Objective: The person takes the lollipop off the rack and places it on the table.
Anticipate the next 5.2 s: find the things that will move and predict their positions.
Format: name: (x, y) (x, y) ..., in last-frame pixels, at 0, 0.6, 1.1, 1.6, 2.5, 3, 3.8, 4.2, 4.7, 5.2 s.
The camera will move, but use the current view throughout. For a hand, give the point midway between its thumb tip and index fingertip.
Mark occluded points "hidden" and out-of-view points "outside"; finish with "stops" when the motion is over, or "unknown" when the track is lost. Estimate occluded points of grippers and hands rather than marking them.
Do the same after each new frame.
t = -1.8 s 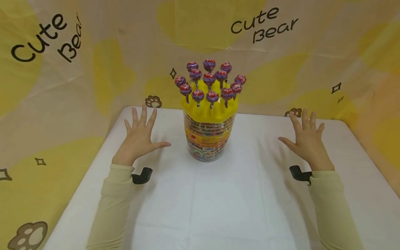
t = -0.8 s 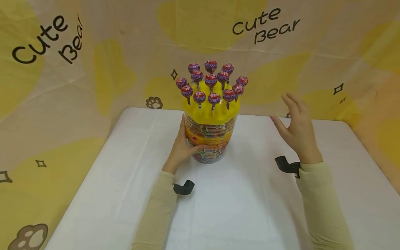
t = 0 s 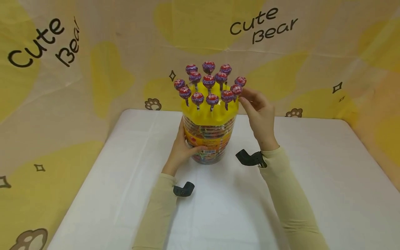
purple and red wrapped lollipop: (241, 83) (241, 83) (246, 80) (262, 96) (245, 137) (242, 139) (240, 139) stops
right hand: (240, 94) (237, 92) (239, 87) (254, 104) (242, 142) (242, 144) (243, 143) (247, 128) (242, 107) (236, 101)

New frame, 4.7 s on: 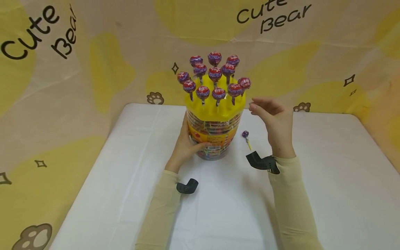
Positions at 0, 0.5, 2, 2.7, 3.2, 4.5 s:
purple and red wrapped lollipop: (244, 84) (244, 84) (254, 78) (268, 90) (259, 111) (253, 132)
right hand: (250, 102) (243, 96) (245, 90) (257, 101) (255, 120) (252, 138)

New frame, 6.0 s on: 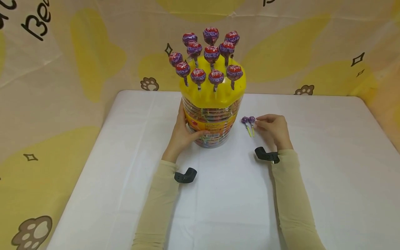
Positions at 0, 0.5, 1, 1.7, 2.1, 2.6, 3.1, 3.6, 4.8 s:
purple and red wrapped lollipop: (234, 74) (234, 74) (234, 74) (234, 74) (235, 74) (234, 74) (234, 70) (247, 71) (282, 84)
right hand: (254, 121) (255, 109) (255, 102) (237, 87) (231, 85) (230, 84) (231, 79) (239, 82) (273, 94)

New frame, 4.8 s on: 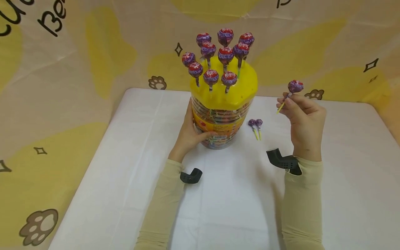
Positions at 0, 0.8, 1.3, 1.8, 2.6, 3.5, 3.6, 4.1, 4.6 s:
purple and red wrapped lollipop: (295, 87) (280, 106) (271, 120) (267, 123) stops
right hand: (284, 97) (275, 114) (268, 127) (266, 129) (265, 131) (272, 115) (272, 112) (273, 94) (258, 70)

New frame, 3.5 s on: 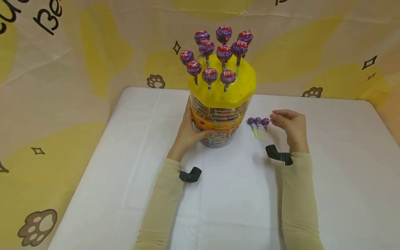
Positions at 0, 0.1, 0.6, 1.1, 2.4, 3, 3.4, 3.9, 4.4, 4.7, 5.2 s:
purple and red wrapped lollipop: (245, 37) (245, 37) (245, 37) (245, 37) (250, 35) (270, 41) (277, 60) (285, 87) (280, 107) (279, 117) (278, 121)
right hand: (271, 113) (271, 110) (272, 92) (257, 68) (244, 50) (252, 56) (260, 74) (272, 97) (272, 116) (273, 125) (273, 129)

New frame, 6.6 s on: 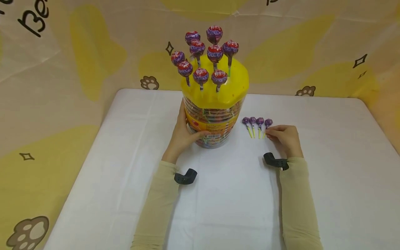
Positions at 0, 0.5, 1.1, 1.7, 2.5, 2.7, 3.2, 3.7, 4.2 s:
right hand: (266, 130) (268, 125) (271, 113) (271, 107) (243, 87) (241, 82) (234, 71) (229, 66) (230, 63)

